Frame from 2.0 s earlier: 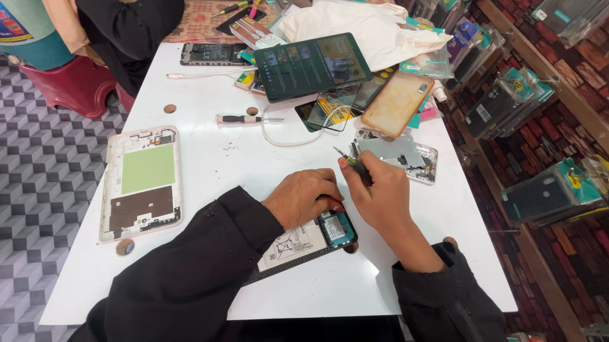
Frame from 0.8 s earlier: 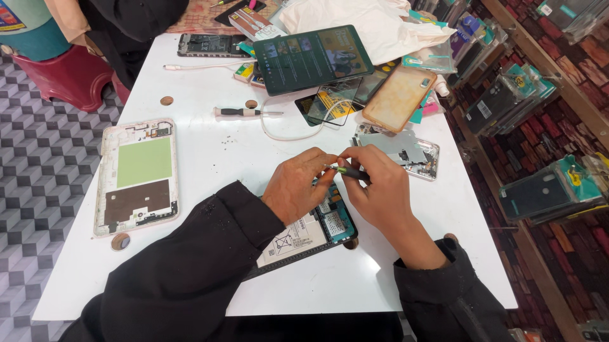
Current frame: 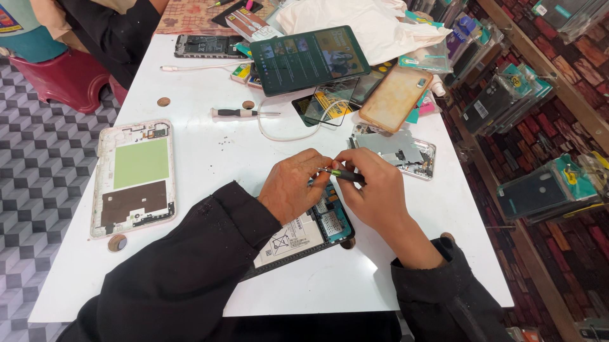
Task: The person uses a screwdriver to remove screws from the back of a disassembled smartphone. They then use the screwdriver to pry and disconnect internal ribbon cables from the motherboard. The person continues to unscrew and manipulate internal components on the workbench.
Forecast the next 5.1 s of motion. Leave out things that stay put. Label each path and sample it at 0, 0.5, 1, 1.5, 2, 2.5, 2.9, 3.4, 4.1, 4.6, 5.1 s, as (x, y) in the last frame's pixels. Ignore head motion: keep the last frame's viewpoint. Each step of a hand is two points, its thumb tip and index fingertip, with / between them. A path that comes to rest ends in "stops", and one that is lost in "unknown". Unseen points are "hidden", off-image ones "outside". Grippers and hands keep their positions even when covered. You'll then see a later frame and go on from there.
green and black screwdriver: (345, 175) (344, 176) (345, 177) (346, 175) (345, 175) (341, 176) (342, 178) (345, 178) (344, 175) (338, 169) (367, 152)
opened tablet with exposed battery: (290, 237) (289, 237) (290, 237) (291, 235) (291, 234) (291, 235) (291, 233) (291, 232) (291, 223) (291, 221) (297, 221)
left hand: (326, 174)/(334, 165) (326, 174)/(334, 165) (325, 178)/(333, 167) (326, 175)/(334, 166) (326, 176)/(333, 167) (325, 183)/(327, 176) (331, 206)/(331, 180) (315, 244)/(331, 184) (321, 242)/(331, 183) (319, 239)/(335, 183) (329, 238)/(336, 182)
right hand: (342, 174)/(340, 162) (343, 175)/(340, 162) (342, 176)/(340, 161) (343, 176)/(340, 162) (343, 176)/(340, 162) (338, 177)/(336, 165) (334, 182)/(336, 172) (337, 189)/(340, 179) (338, 201)/(348, 184) (339, 199)/(347, 180) (347, 149)/(353, 158)

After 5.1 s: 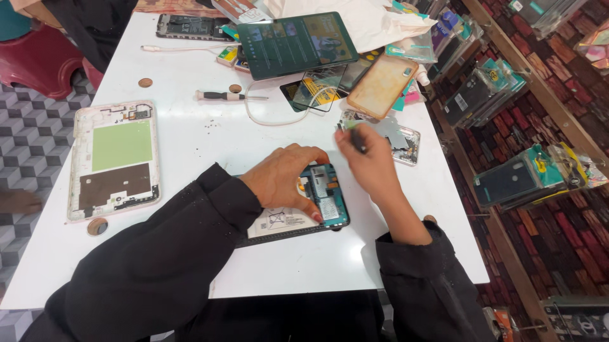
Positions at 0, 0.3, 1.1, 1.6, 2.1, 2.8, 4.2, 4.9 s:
green and black screwdriver: (356, 139) (344, 146) (297, 197) (293, 203) (287, 208) (294, 202) (287, 206) (289, 214)
opened tablet with exposed battery: (285, 206) (289, 205) (314, 216) (315, 216) (316, 216) (316, 216) (316, 215) (306, 215)
left hand: (318, 223)/(325, 168) (307, 167)/(298, 145) (271, 197)/(265, 176) (272, 198)/(265, 177) (273, 199)/(265, 178) (272, 200)/(265, 178) (263, 206)/(265, 180) (209, 127)/(200, 119)
right hand: (337, 135)/(343, 145) (327, 139)/(326, 140) (295, 205)/(286, 196) (297, 211)/(281, 206) (293, 211)/(283, 210) (302, 206)/(285, 203) (289, 216)/(287, 207) (284, 256)/(275, 217)

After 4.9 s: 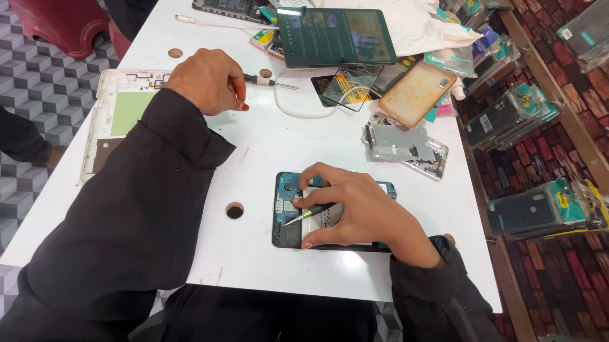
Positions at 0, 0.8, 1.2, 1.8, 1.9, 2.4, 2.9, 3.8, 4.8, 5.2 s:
green and black screwdriver: (315, 210) (299, 207) (323, 188) (362, 159) (361, 159) (369, 162) (372, 171) (368, 167) (381, 156) (356, 174)
opened tablet with exposed battery: (333, 214) (318, 206) (321, 207) stops
left hand: (242, 109)/(235, 100) (234, 116)/(233, 111) (261, 109)/(256, 108) (335, 146)/(332, 151) (335, 146)/(336, 147) (333, 152)/(336, 146) (333, 154)/(337, 146) (342, 156)/(339, 151) (304, 194)/(310, 148) (265, 181)/(269, 162)
right hand: (305, 252)/(300, 210) (292, 246)/(281, 198) (312, 188)/(306, 166) (344, 147)/(346, 137) (343, 147)/(346, 140) (343, 148)/(345, 140) (340, 154)/(344, 147) (345, 151)/(350, 148) (371, 156)/(372, 148) (347, 186)/(342, 179)

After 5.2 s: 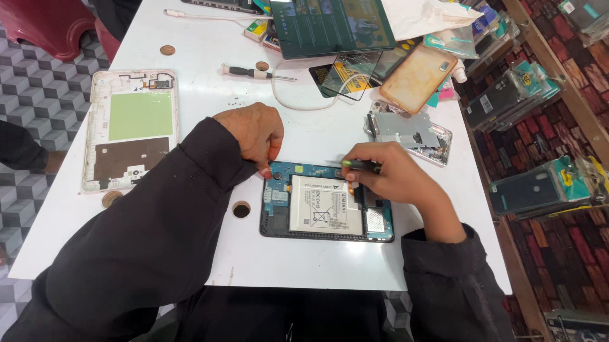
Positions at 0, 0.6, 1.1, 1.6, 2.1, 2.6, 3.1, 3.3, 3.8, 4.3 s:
green and black screwdriver: (357, 164) (319, 176) (298, 187) (300, 188) (306, 184) (350, 129) (358, 115) (357, 113) (326, 130) (323, 140)
opened tablet with exposed battery: (326, 202) (343, 204) (342, 210) (342, 210) (346, 209) (345, 207) (346, 207) stops
left hand: (266, 178)/(268, 159) (285, 182)/(293, 164) (283, 178)/(295, 161) (284, 181)/(294, 163) (286, 182)/(296, 163) (291, 194)/(293, 165) stops
right hand: (349, 177)/(344, 171) (315, 186)/(306, 176) (298, 199)/(286, 188) (299, 199)/(286, 187) (304, 193)/(290, 182) (344, 130)/(360, 84) (362, 123)/(334, 122) (359, 125)/(329, 120) (320, 144)/(331, 111) (320, 150)/(345, 95)

